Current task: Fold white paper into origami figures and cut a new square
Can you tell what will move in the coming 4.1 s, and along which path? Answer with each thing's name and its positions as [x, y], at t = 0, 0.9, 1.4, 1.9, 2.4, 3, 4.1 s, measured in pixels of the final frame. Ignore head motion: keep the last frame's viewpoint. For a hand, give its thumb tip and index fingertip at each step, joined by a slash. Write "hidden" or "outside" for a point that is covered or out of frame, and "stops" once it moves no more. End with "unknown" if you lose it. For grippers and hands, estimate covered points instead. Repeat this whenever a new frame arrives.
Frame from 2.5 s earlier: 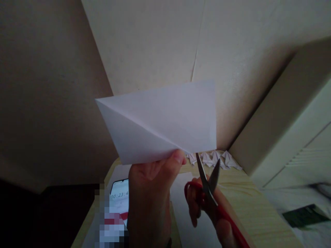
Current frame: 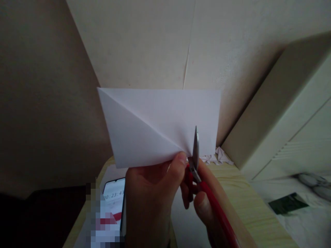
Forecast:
left hand: [185, 152]/[183, 154] [184, 151]/[184, 166] [186, 154]/[182, 156] [187, 155]/[182, 158] [188, 156]/[184, 157] [187, 154]/[183, 153] [186, 152]/[182, 154]
right hand: [196, 191]/[182, 187] [195, 189]/[181, 186] [195, 192]/[182, 188] [189, 188]/[181, 185] [193, 184]/[180, 183] [187, 180]/[180, 183] [181, 176]/[182, 183]

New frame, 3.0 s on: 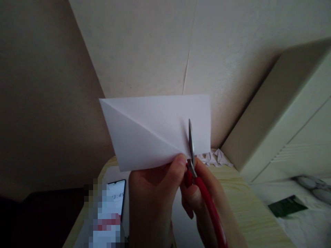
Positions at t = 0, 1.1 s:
right hand: [187, 182]/[179, 185] [181, 179]/[182, 186]

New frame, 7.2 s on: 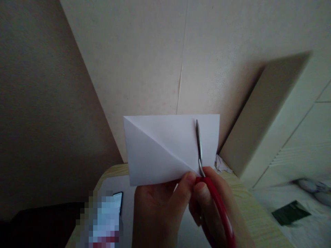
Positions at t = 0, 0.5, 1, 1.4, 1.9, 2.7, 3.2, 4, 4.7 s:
white paper with diagonal crease: [165, 148] [167, 149] [169, 150] [155, 144] [166, 141] [170, 156] [181, 171] stops
red-handled scissors: hidden hidden hidden hidden [201, 201] [209, 212] stops
right hand: [192, 180]/[179, 182] [201, 175]/[181, 173] [194, 170]/[185, 179] [197, 173]/[193, 190] [203, 201]/[202, 202] [201, 173]/[200, 175] [193, 160]/[183, 144] [192, 162]/[182, 149] [192, 164]/[184, 145]

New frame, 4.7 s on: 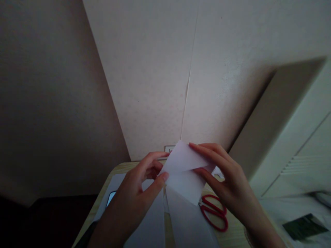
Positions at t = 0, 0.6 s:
white paper with diagonal crease: [186, 171] [189, 190]
right hand: [196, 165]/[188, 146] [193, 162]/[183, 165]

